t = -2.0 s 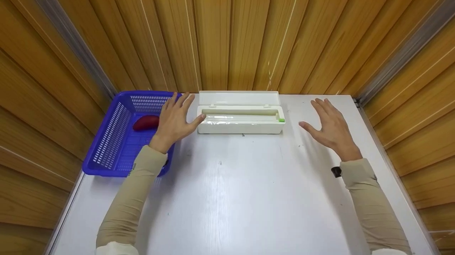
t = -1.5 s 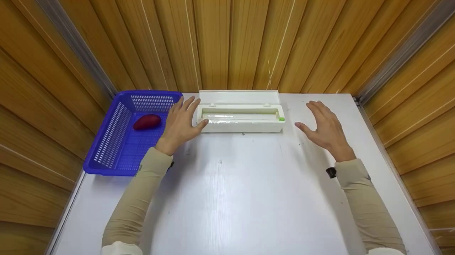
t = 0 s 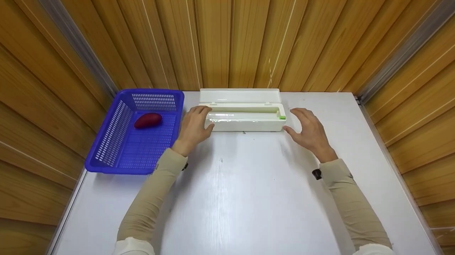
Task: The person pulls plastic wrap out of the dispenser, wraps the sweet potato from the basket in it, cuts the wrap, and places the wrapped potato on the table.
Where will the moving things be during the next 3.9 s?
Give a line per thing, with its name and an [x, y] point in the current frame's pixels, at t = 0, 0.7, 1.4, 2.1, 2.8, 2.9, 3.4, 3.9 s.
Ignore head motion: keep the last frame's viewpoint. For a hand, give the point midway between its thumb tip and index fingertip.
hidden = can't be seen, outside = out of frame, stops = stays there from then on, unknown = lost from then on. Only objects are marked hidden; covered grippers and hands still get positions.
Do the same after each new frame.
left hand: [215, 118] [214, 123] [211, 122] [210, 120] [209, 120] stops
right hand: [291, 121] [284, 125] [280, 125] [280, 125] [281, 123] [281, 122] [282, 119] [283, 116]

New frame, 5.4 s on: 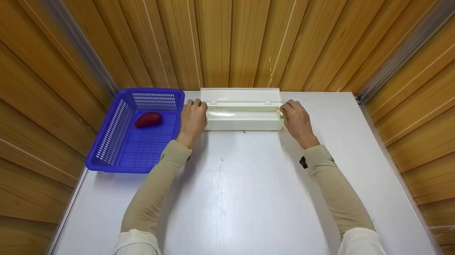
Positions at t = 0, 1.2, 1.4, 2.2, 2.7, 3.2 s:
left hand: [207, 110] [207, 105] [206, 105] [206, 102] [206, 98] [205, 97]
right hand: [285, 111] [287, 107] [287, 106] [289, 103] [291, 99] [292, 97]

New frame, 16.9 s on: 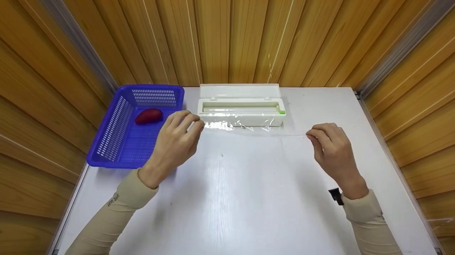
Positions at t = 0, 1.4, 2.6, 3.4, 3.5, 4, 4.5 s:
clear plastic wrap sheet: [247, 125] [244, 142] [242, 150] [242, 154] stops
left hand: [205, 127] [205, 159] [207, 177] [206, 184] [206, 184] [205, 184] [201, 186]
right hand: [312, 136] [294, 165] [288, 180] [286, 185] stops

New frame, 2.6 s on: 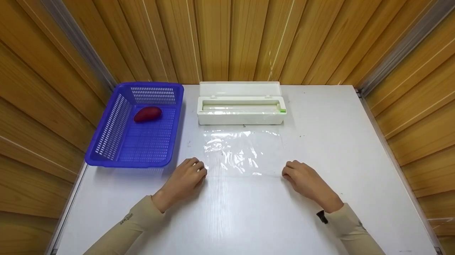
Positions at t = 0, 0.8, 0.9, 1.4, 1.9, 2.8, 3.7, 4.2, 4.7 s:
left hand: [207, 176] [206, 183] [206, 183] [205, 183] [201, 185] [202, 173] [192, 150] [188, 143] [183, 136]

